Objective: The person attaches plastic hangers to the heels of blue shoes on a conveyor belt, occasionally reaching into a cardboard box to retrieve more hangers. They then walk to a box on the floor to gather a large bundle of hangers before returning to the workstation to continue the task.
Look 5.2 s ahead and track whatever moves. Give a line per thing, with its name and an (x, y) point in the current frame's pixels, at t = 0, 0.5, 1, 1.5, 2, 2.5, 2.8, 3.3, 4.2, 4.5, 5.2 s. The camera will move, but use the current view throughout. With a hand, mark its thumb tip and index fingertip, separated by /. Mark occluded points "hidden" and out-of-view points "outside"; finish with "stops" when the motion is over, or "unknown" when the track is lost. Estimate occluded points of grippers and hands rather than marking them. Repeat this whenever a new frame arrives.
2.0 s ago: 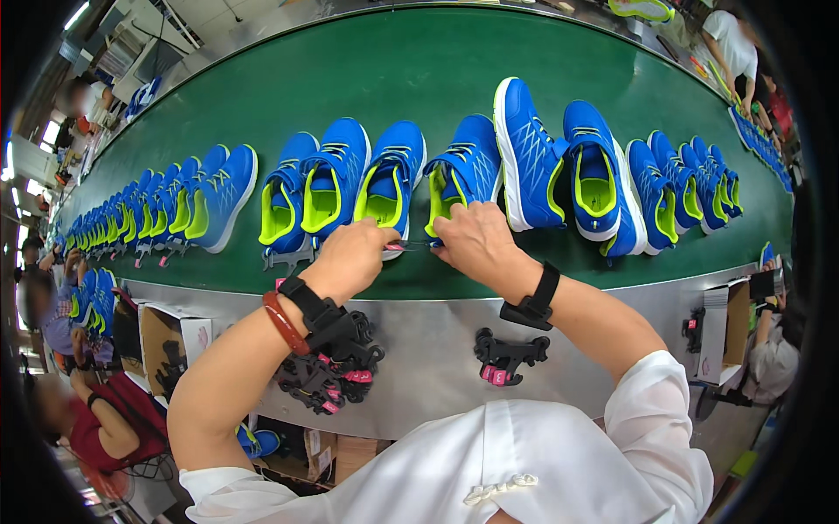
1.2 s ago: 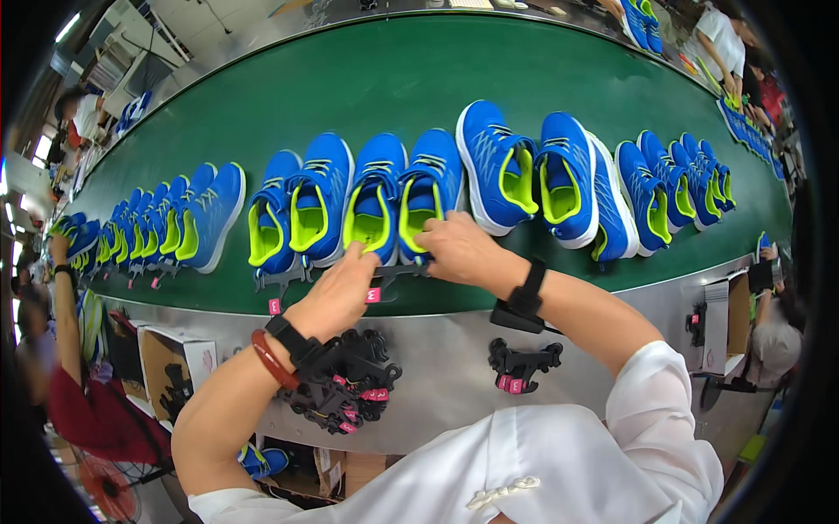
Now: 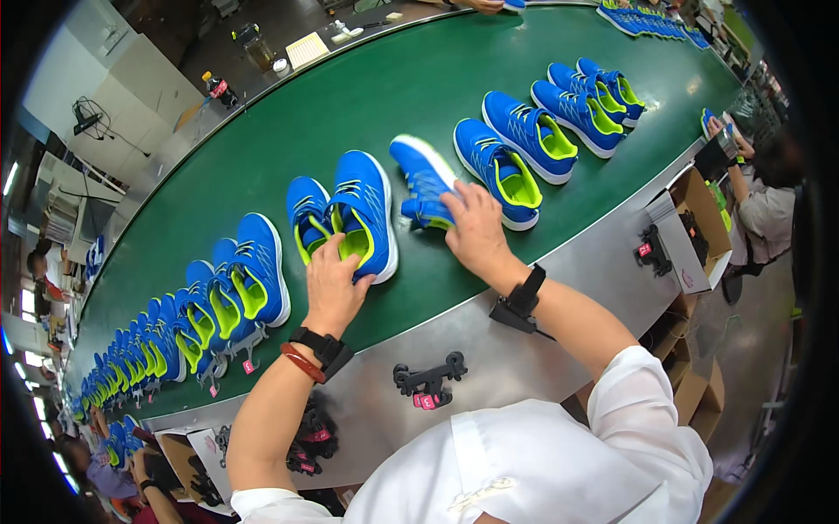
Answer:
blue shoe with lime lining: (312, 220) (303, 233) (308, 247) (296, 252) (288, 255) (292, 260) (295, 261) (295, 268) (278, 263) stops
blue shoe with lime lining: (364, 214) (354, 231) (354, 231) (354, 231) (354, 231) (341, 238) (344, 232) (339, 219) (320, 240) stops
blue shoe with lime lining: (426, 181) (428, 189) (428, 189) (428, 189) (428, 189) (428, 189) (428, 189) (428, 189) (398, 207) (394, 204) (380, 214)
blue shoe with lime lining: (498, 173) (490, 168) (462, 189) stops
black plastic hanger with pink tag: hidden hidden (430, 377) (384, 331) (341, 331) (324, 311) (329, 302) (328, 304) (305, 317) stops
black plastic hanger with pink tag: hidden hidden hidden hidden hidden hidden hidden hidden (466, 360) (450, 276) (449, 284)
left hand: (373, 283)/(357, 261) (328, 285)/(322, 262) (321, 304)/(323, 290) (327, 312)/(329, 304) (322, 306)/(323, 303) (317, 317)/(328, 284) (308, 323)/(321, 300) (307, 322)/(319, 306) (391, 265)/(396, 243) (406, 267)/(406, 257) (408, 279)/(407, 271)
right hand: (449, 227)/(445, 193) (465, 193)/(463, 168) (457, 380)/(443, 362) (403, 334)/(407, 333) (361, 335)/(366, 336) (359, 265)/(352, 252) (363, 286)/(360, 267) (350, 291)/(343, 275) (476, 357)/(475, 342) (455, 278)/(458, 286) (455, 288)/(455, 296)

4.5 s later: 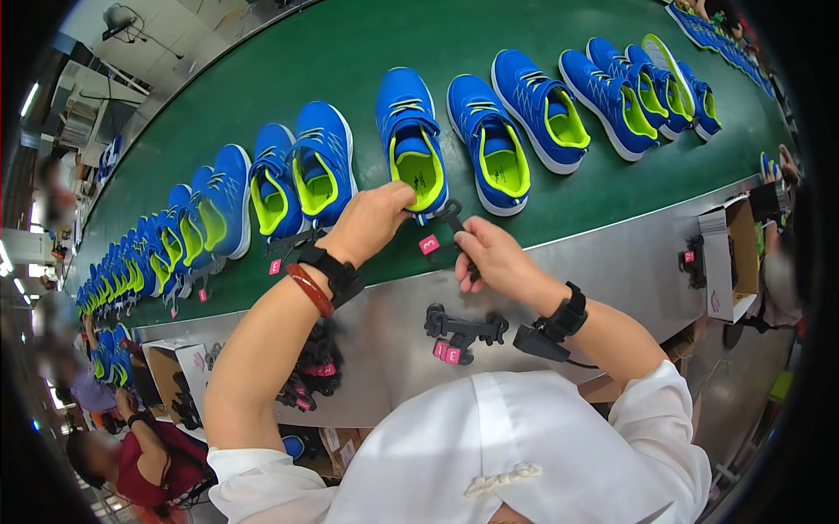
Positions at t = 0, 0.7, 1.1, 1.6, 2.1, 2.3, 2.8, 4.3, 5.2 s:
blue shoe with lime lining: (412, 141) (393, 149) (393, 148) (395, 158) (398, 151) (400, 153) (403, 145) (409, 137) (409, 137)
blue shoe with lime lining: (489, 144) (489, 144) (489, 144) (489, 144) (489, 144) (489, 144) (489, 144) (479, 116) (484, 122)
black plastic hanger with pink tag: (451, 236) (449, 246) (442, 239) (434, 245) (451, 221) (444, 222) (456, 231) (420, 216) (420, 216)
black plastic hanger with pink tag: hidden hidden hidden hidden hidden hidden hidden (564, 303) (613, 184)
left hand: (407, 213)/(410, 202) (407, 226)/(407, 217) (408, 225)/(407, 216) (412, 214)/(408, 203) (423, 203)/(416, 192) (425, 203)/(419, 192) (443, 225)/(453, 205) (491, 189)/(515, 168) (546, 181)/(550, 171)
right hand: (458, 238)/(459, 248) (455, 249)/(454, 257) (450, 247)/(448, 257) (441, 244)/(448, 257) (452, 233)/(463, 247) (447, 239)/(460, 255) (465, 226)/(481, 233) (557, 321)/(553, 287) (588, 208)/(576, 190)

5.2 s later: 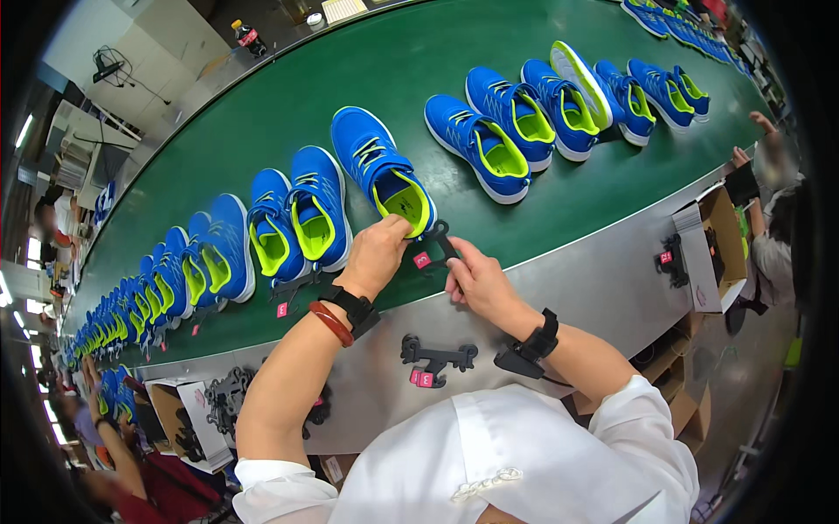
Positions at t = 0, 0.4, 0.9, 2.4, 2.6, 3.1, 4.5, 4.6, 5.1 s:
blue shoe with lime lining: (477, 148) (477, 148) (468, 154) (420, 180) (432, 170) stops
blue shoe with lime lining: (511, 118) (511, 118) (511, 118) (511, 118) (511, 118) (497, 117) (488, 142) (487, 143) (479, 146)
blue shoe with lime lining: (560, 109) (560, 109) (560, 109) (560, 109) (560, 109) (560, 109) (542, 117) (542, 118) (531, 129)
black plastic hanger with pink tag: (442, 248) (421, 260) (410, 230) (404, 254) (404, 254) hidden hidden hidden hidden
black plastic hanger with pink tag: hidden hidden hidden (468, 340) (463, 346) (544, 204) (486, 200) (484, 198) (486, 193)
left hand: (407, 241)/(409, 231) (396, 236)/(400, 220) (381, 247)/(403, 221) (382, 211)/(405, 194) (485, 188)/(499, 165) (500, 177)/(507, 170) (459, 208)/(477, 190) (458, 209)/(473, 193) (461, 206)/(468, 198)
right hand: (451, 264)/(445, 244) (430, 260)/(418, 253) (515, 207)/(508, 185) (481, 318)/(477, 298) (484, 354)/(486, 336) (553, 220)/(543, 209) (552, 167)/(550, 145) (547, 169)/(544, 153) (512, 192)/(521, 172)

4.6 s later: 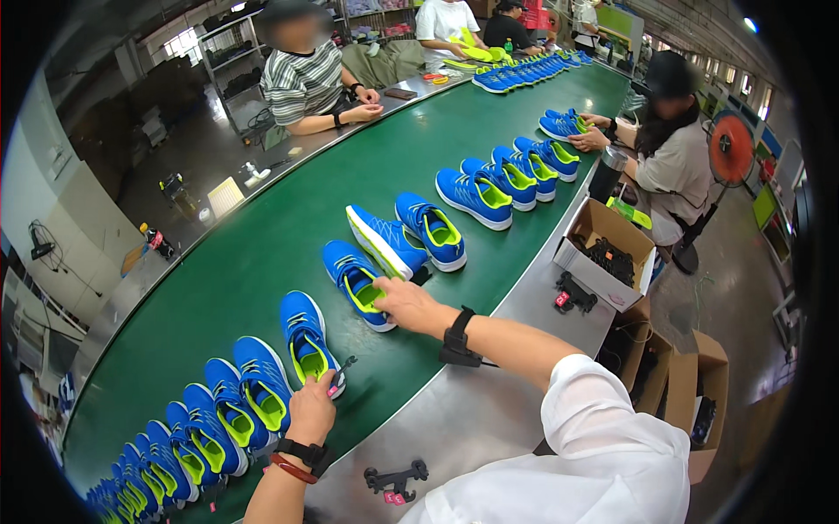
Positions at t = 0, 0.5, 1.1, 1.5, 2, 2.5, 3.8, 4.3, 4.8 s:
blue shoe with lime lining: (308, 341) (304, 345) (302, 347) (303, 348) (295, 346) (280, 356) stops
blue shoe with lime lining: (359, 284) (349, 303) (342, 306) (341, 309) (329, 321) (333, 315) (309, 335) stops
blue shoe with lime lining: (387, 242) (387, 242) (387, 242) (387, 242) (387, 242) (387, 242) (354, 255) (351, 268) (325, 286)
black plastic hanger with pink tag: (342, 375) (344, 368) (340, 372) (331, 381) (330, 394) hidden hidden hidden hidden
black plastic hanger with pink tag: hidden hidden hidden hidden hidden (399, 468) (409, 454) (411, 412) (392, 350)
left hand: (323, 393)/(331, 374) (326, 388)/(331, 379) (325, 392)/(328, 384) (320, 395)/(324, 387) (317, 411)/(326, 386) (352, 332)/(361, 316) (374, 291)/(375, 288) (362, 328)/(365, 328) (354, 346)/(357, 346)
right hand: (391, 320)/(381, 309) (363, 360)/(364, 339) (357, 369)/(355, 347) (350, 375)/(349, 357) (353, 370)/(339, 353) (433, 464)/(415, 452) (411, 443)/(414, 433) (418, 400)/(415, 399) (406, 352)/(394, 340)

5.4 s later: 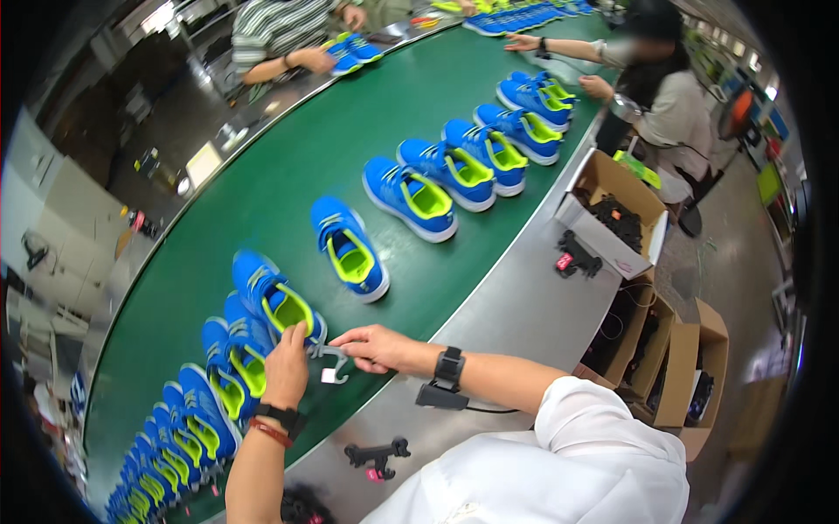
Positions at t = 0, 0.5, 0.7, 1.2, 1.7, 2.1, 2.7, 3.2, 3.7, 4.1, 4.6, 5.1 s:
blue shoe with lime lining: (278, 299) (283, 307) (281, 304) (279, 305) (280, 312) (272, 323) stops
blue shoe with lime lining: (350, 248) (345, 250) (350, 248) (330, 258) (313, 284) (312, 276) (302, 302) stops
blue shoe with lime lining: (410, 199) (410, 199) (410, 199) (410, 199) (410, 199) (410, 199) (400, 210) (368, 246) (370, 254) (359, 259) (346, 265) (344, 269)
blue shoe with lime lining: (448, 173) (448, 173) (448, 173) (448, 173) (448, 173) (448, 173) (448, 173) (448, 173) (448, 173) (437, 194) (415, 227) (400, 229)
black plastic hanger with pink tag: (333, 360) (326, 338) (334, 326) (336, 324) (338, 353) (328, 358) (314, 366) (302, 372) stops
black plastic hanger with pink tag: hidden hidden hidden hidden hidden (390, 436) (398, 434) (443, 300) (418, 312) (402, 296) stops
left hand: (307, 351)/(309, 329) (312, 354)/(317, 337) (324, 346)/(327, 330) (327, 342)/(329, 335) (318, 368)/(329, 343) (337, 305)/(349, 291) (423, 250)/(417, 244) (407, 301)/(406, 298) (388, 305)/(394, 276) (386, 313)/(391, 295) stops
right hand: (345, 350)/(332, 348) (369, 296)/(353, 269) (377, 296)/(370, 275) (361, 315)/(354, 296) (358, 326)/(334, 308) (410, 438)/(394, 424) (416, 421)/(411, 409) (463, 309)/(449, 289) (432, 303)/(417, 302) (463, 225)/(459, 208) (442, 271)/(440, 254) (429, 280)/(423, 264)

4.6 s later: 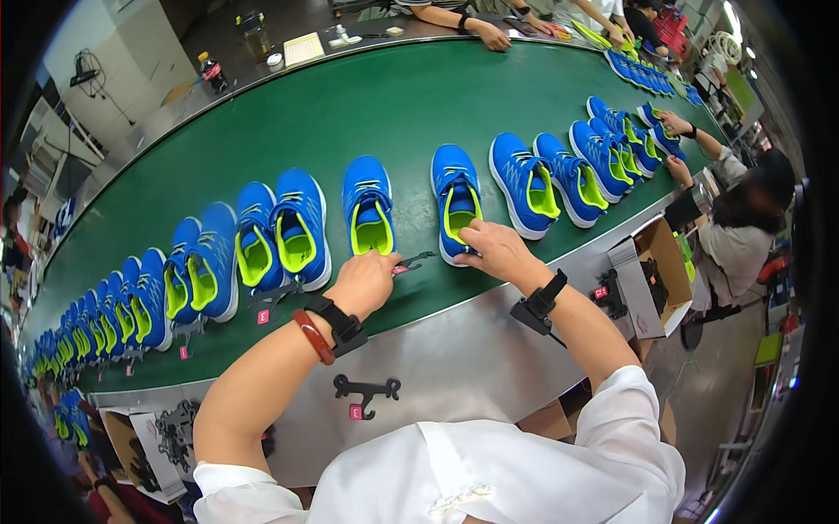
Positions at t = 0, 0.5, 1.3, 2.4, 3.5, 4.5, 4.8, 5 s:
blue shoe with lime lining: (370, 210) (366, 212) (361, 215) (358, 224) stops
blue shoe with lime lining: (458, 203) (442, 198) (436, 194) (395, 212) stops
blue shoe with lime lining: (524, 185) (524, 185) (524, 185) (520, 189) (423, 198) stops
black plastic hanger with pink tag: (366, 392) (366, 392) (366, 392) (366, 392) (408, 363) (460, 266) (454, 273) (447, 263)
left hand: (383, 272)/(397, 261) (384, 273)/(395, 265) (385, 275)/(393, 267) (439, 270)/(456, 248) (431, 241)/(434, 228) (424, 258)/(426, 249) (423, 262)/(438, 241) (424, 268)/(449, 240)
right hand: (460, 260)/(467, 243) (444, 263)/(446, 245) (433, 253)/(434, 243) (511, 238)/(524, 211) (423, 374)/(421, 359) (456, 293)/(456, 264) (453, 273)/(440, 269) (460, 255)/(453, 244)

